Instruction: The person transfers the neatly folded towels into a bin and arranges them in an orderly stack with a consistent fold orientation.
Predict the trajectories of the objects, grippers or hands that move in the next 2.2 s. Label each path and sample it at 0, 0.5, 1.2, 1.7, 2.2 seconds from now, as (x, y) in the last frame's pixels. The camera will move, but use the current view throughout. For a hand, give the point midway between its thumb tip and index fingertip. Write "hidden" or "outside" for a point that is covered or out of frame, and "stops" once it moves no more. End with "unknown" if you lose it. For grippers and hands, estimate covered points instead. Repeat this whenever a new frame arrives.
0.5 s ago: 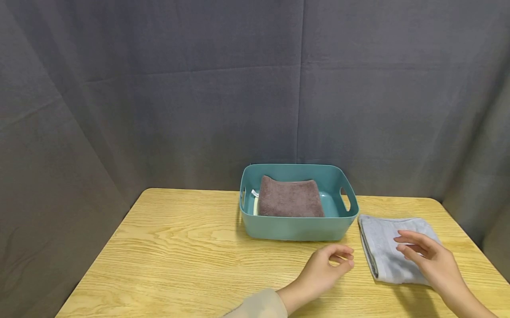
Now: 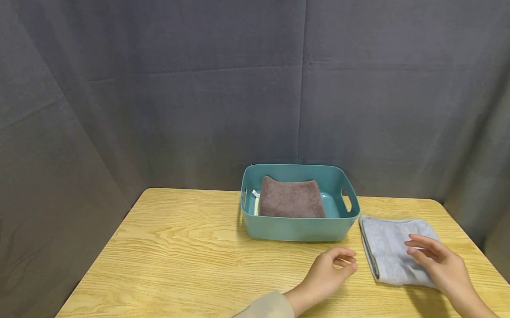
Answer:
left hand: (352, 254) (360, 254) (362, 250) (363, 248) (363, 244)
right hand: (396, 239) (408, 240) (437, 240) (445, 242) (440, 241)

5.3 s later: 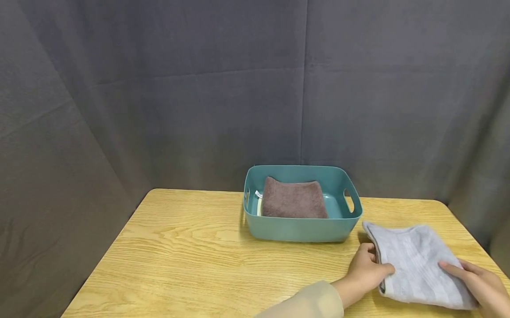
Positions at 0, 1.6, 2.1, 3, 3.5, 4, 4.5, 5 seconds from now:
folded light gray towel: (417, 265) (412, 275) (399, 278) (370, 281) (358, 282) (343, 281) (329, 278) (324, 275)
left hand: (379, 252) (372, 264) (361, 269) (334, 272) (322, 271) (307, 270) (293, 270) (287, 266)

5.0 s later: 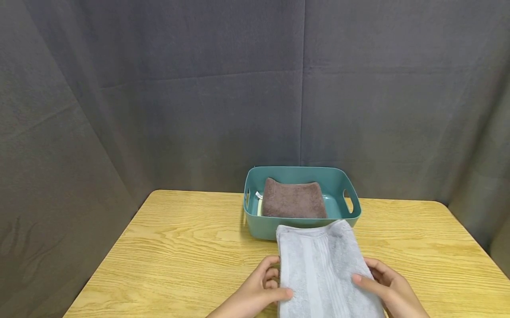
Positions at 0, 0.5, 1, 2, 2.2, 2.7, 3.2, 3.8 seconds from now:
folded light gray towel: (323, 275) (321, 266) (318, 254) (312, 225) (312, 219) (312, 209) (310, 196) hidden
left hand: (286, 265) (282, 259) (279, 243) (273, 218) (273, 214) (274, 206) (275, 193) unknown
right hand: (348, 261) (345, 251) (343, 242) (342, 219) (341, 214) (341, 204) (337, 193) unknown

